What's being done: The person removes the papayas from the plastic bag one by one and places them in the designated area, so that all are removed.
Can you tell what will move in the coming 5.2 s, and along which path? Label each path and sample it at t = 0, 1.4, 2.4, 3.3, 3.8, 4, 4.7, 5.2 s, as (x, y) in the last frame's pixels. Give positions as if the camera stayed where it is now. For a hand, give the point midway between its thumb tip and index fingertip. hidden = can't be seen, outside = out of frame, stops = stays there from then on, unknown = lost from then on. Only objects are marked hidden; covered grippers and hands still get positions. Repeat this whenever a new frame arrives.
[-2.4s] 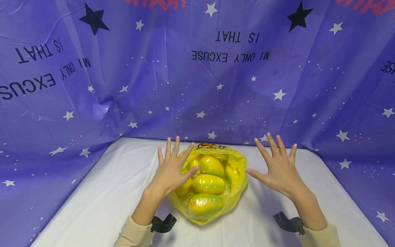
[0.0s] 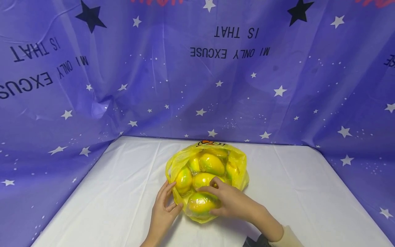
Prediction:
plastic-wrapped yellow-green papaya: (203, 204) (201, 200) (222, 180) (242, 161) (252, 156) (257, 153) (262, 157) (262, 161)
right hand: (203, 204) (201, 201) (221, 180) (242, 160) (250, 156) (257, 153) (264, 153) (263, 158)

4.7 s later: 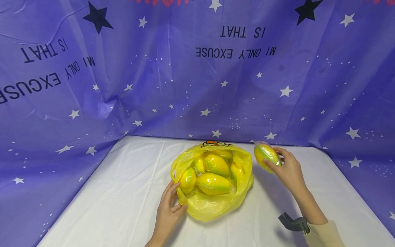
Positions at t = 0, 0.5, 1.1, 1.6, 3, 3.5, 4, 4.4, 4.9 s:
plastic-wrapped yellow-green papaya: (268, 158) (267, 162) (264, 164) (264, 165) (261, 168) stops
right hand: (269, 154) (269, 159) (265, 161) (265, 162) (262, 161) (259, 158) (250, 158) (232, 167) (218, 178)

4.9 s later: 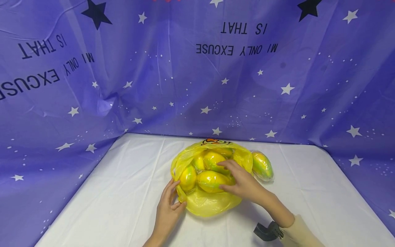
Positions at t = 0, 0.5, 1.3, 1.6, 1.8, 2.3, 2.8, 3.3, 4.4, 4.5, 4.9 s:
plastic-wrapped yellow-green papaya: (214, 182) (213, 182) (212, 183) (212, 183) (212, 183) (213, 182) (215, 180) (219, 173) (238, 159) (239, 159) (244, 157)
right hand: (218, 176) (215, 180) (212, 183) (212, 183) (212, 183) (213, 182) (215, 180) (219, 173) (238, 159) (239, 158) (244, 155)

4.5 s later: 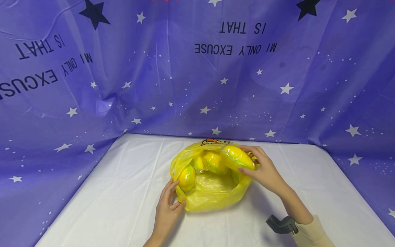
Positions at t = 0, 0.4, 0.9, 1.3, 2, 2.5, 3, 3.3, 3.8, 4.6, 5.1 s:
plastic-wrapped yellow-green papaya: (238, 158) (243, 156) (249, 154) (252, 152) (263, 150) (269, 150) (274, 151) (277, 153) (279, 156) (278, 160) (278, 161)
right hand: (238, 158) (244, 155) (250, 153) (253, 152) (264, 148) (271, 147) (277, 148) (279, 150) (281, 154) (280, 158) (281, 159)

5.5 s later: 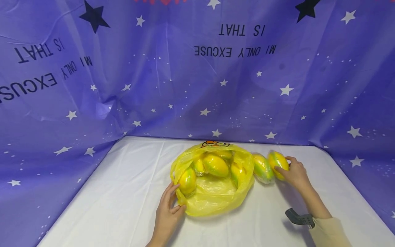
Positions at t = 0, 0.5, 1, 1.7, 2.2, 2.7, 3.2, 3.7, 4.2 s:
right hand: (282, 164) (284, 164) (284, 162) (263, 156) (242, 157) (227, 162) (219, 165) (217, 166) (214, 168)

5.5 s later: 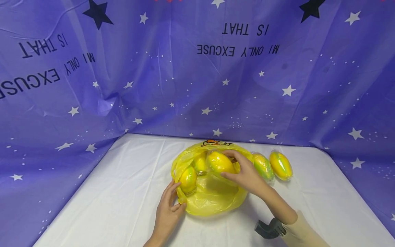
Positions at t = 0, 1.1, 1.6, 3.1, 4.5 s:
plastic-wrapped yellow-green papaya: (221, 165) (244, 170) (257, 172) (269, 194) (269, 194)
right hand: (221, 164) (245, 167) (260, 169) (270, 187) (269, 188)

